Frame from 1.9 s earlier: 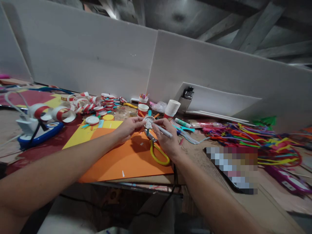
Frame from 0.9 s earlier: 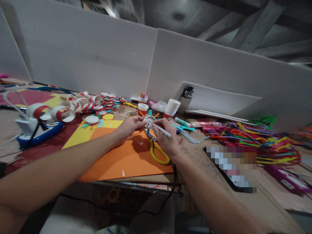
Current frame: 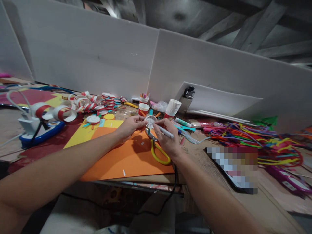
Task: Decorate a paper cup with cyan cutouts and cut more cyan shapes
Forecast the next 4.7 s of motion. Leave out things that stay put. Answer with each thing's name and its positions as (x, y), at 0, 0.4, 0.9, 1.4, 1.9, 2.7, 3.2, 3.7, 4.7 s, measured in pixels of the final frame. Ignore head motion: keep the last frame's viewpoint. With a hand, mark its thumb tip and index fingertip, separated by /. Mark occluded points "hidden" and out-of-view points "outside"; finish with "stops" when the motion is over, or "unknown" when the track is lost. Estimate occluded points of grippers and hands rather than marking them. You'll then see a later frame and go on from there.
round white paper cup piece with cyan and orange strips: (151, 122) (151, 122) (150, 121) (149, 120) (151, 122) (137, 109) (139, 110) (144, 114) (150, 123)
white marker pen: (165, 131) (166, 131) (168, 130) (167, 123) (168, 124) hidden hidden hidden hidden
left hand: (149, 122)/(149, 123) (149, 122)/(149, 123) (148, 120)/(148, 121) (146, 119)/(147, 117) (146, 120)/(146, 121) (134, 108)/(132, 110) (136, 111)/(134, 111) (140, 115)/(138, 115) (146, 122)/(146, 123)
right hand: (155, 125)/(156, 127) (155, 125)/(156, 128) (157, 122)/(159, 124) (160, 119)/(161, 115) (160, 119)/(160, 117) (154, 129)/(160, 122) (150, 135)/(157, 124) (153, 122)/(153, 121) (153, 123)/(151, 125)

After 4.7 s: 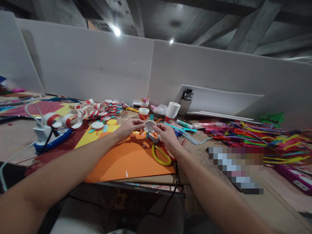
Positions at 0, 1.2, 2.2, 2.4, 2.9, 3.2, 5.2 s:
left hand: (146, 126)/(146, 127) (146, 125)/(146, 127) (145, 122)/(144, 123) (143, 122)/(142, 119) (140, 125)/(143, 121) (145, 124)/(146, 123) unknown

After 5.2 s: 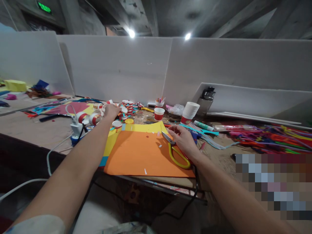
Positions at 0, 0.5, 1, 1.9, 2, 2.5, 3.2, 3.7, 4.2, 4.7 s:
round white paper cup piece with cyan and orange strips: hidden (125, 114) (127, 115) (129, 110) (128, 109) (124, 106) (123, 109) (123, 111) hidden hidden

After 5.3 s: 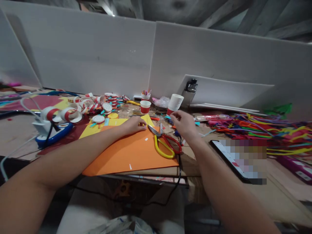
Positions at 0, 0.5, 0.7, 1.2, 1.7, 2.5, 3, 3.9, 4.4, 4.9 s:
white marker pen: hidden hidden (161, 117) (151, 120) (150, 119) (150, 121) (160, 114) hidden hidden hidden
left hand: (146, 128)/(146, 126) (145, 125)/(147, 122) (144, 120)/(143, 118) (140, 110)/(140, 112) (143, 112)/(142, 113) (148, 116)/(146, 117) (145, 114)/(145, 113) (145, 129)/(149, 130) stops
right hand: (171, 116)/(170, 117) (161, 128)/(162, 126) (163, 124)/(161, 126) (154, 125)/(154, 129) (154, 125)/(152, 129) (153, 125)/(149, 128) (164, 119)/(162, 122) (192, 121)/(193, 121) (186, 124)/(185, 122) (184, 122)/(185, 123)

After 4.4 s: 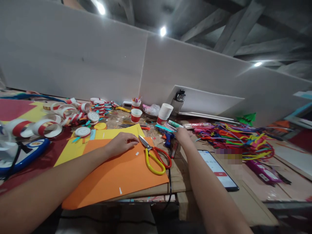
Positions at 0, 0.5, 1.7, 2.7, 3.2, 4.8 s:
white marker pen: hidden hidden (177, 133) (181, 124) hidden hidden
cyan paper scrap: (167, 129) (167, 129) hidden (136, 128) (139, 135) (118, 115)
left hand: (137, 143)/(140, 143) (138, 144)/(140, 145) (141, 140)/(145, 139) (132, 128)/(129, 130) (135, 130)/(131, 131) (115, 115)/(109, 114)
right hand: (175, 132)/(174, 131) (174, 131)/(174, 131) (181, 120)/(178, 117) (180, 131)/(180, 130) (181, 134)/(179, 131) unknown

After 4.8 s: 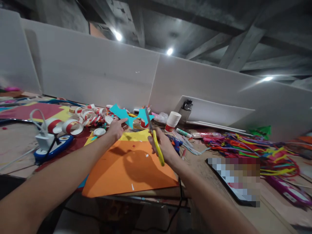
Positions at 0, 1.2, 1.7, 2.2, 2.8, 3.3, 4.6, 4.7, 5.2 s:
cyan paper scrap: (131, 120) (139, 124) (138, 123) (134, 115) (137, 117) (137, 117) (136, 119) (138, 121) (139, 123)
left hand: (129, 118)/(124, 118) (137, 123)/(135, 120) (137, 121)/(134, 119) (131, 116)/(128, 118) (135, 118)/(137, 118) (135, 118)/(136, 118) (135, 117)/(130, 116) (136, 118)/(132, 117) (140, 121)/(135, 119)

